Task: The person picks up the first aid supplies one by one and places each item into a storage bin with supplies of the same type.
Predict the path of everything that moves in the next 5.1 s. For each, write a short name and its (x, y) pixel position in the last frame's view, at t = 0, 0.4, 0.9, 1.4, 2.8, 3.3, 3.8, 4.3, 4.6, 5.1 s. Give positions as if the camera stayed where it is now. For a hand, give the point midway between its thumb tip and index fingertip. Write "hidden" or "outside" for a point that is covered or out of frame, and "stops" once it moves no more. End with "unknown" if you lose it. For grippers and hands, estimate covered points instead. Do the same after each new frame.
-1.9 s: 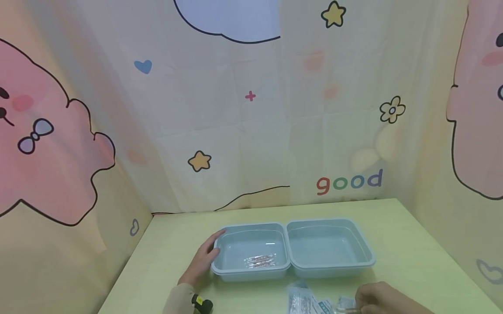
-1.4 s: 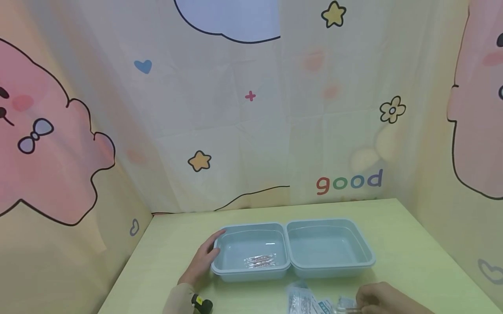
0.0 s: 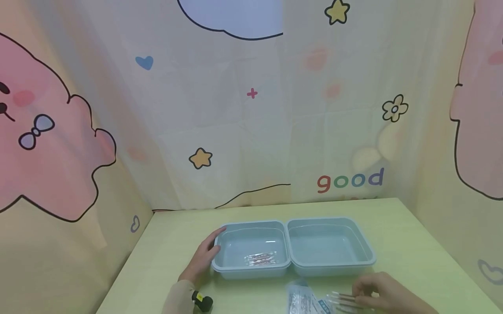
clear pack of brown cotton swabs: (345, 301) (343, 296) (340, 289) (337, 279) (321, 256) (315, 253) (309, 249) (305, 246) (303, 243) (297, 238)
right hand: (350, 289) (348, 286) (347, 280) (344, 272) (326, 251) (320, 248) (315, 243) (311, 241) (309, 238) (303, 234)

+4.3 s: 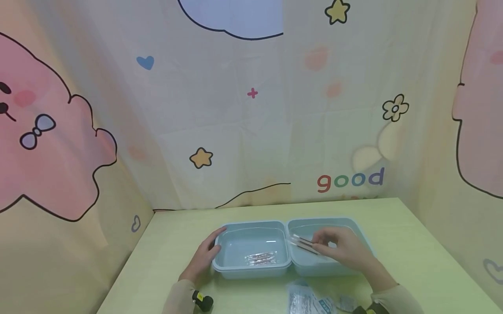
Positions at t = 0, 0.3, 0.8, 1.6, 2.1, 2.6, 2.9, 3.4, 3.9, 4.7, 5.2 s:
clear pack of brown cotton swabs: (306, 245) (303, 242) (297, 237) (290, 233) (286, 231) (284, 231) (281, 230) (278, 230) (273, 231) (267, 257) (267, 257)
right hand: (312, 240) (309, 238) (304, 234) (297, 230) (294, 229) (292, 228) (290, 227) (286, 227) (281, 229) (273, 233) (276, 233)

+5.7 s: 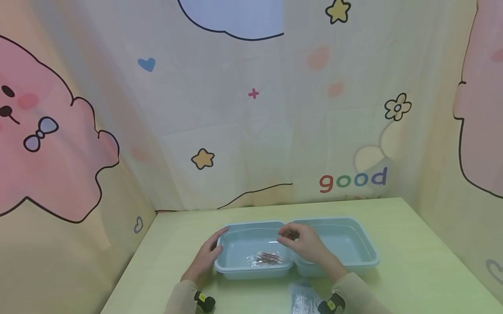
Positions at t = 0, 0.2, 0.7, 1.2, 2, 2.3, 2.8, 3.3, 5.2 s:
left hand: (230, 232) (230, 232) (228, 229) (228, 228) (239, 231) (257, 239) (293, 275) (304, 295) outside
right hand: (279, 232) (279, 231) (282, 228) (290, 221) (328, 207) (344, 202) (375, 205) (378, 211) (351, 223)

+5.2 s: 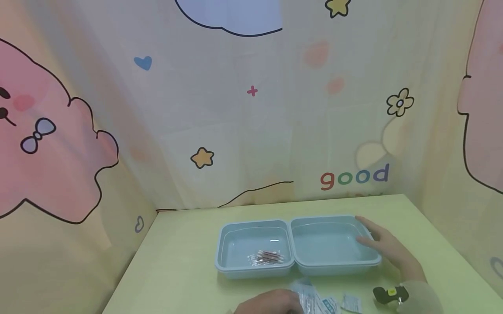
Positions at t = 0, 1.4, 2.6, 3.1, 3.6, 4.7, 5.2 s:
flat white and blue bandage packet: (307, 300) (310, 299) (309, 300) (309, 300) (310, 300) (315, 296) (317, 294)
left hand: outside outside outside outside outside (306, 299) (305, 293)

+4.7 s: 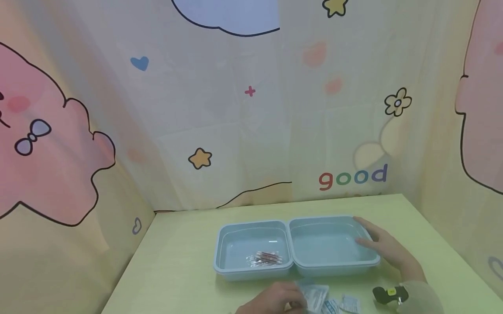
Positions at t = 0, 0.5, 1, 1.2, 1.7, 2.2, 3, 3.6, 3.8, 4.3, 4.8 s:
flat white and blue bandage packet: (314, 297) (315, 294) (315, 290) (315, 288) (316, 282) (316, 278) (320, 272) (323, 269) (324, 266) (324, 262) (324, 259)
left hand: (305, 300) (304, 294) (302, 288) (302, 286) (304, 281) (304, 277) (307, 268) (311, 264) (310, 261) (311, 257) (311, 253)

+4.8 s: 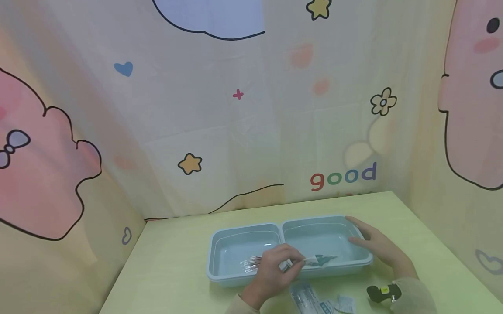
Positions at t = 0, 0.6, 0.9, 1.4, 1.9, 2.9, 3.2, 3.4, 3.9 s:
flat white and blue bandage packet: (317, 260) (309, 252) (308, 249) (308, 246) (310, 246) (311, 247) (311, 248) (312, 249) (310, 255)
left hand: (304, 255) (304, 249) (302, 246) (302, 243) (305, 244) stops

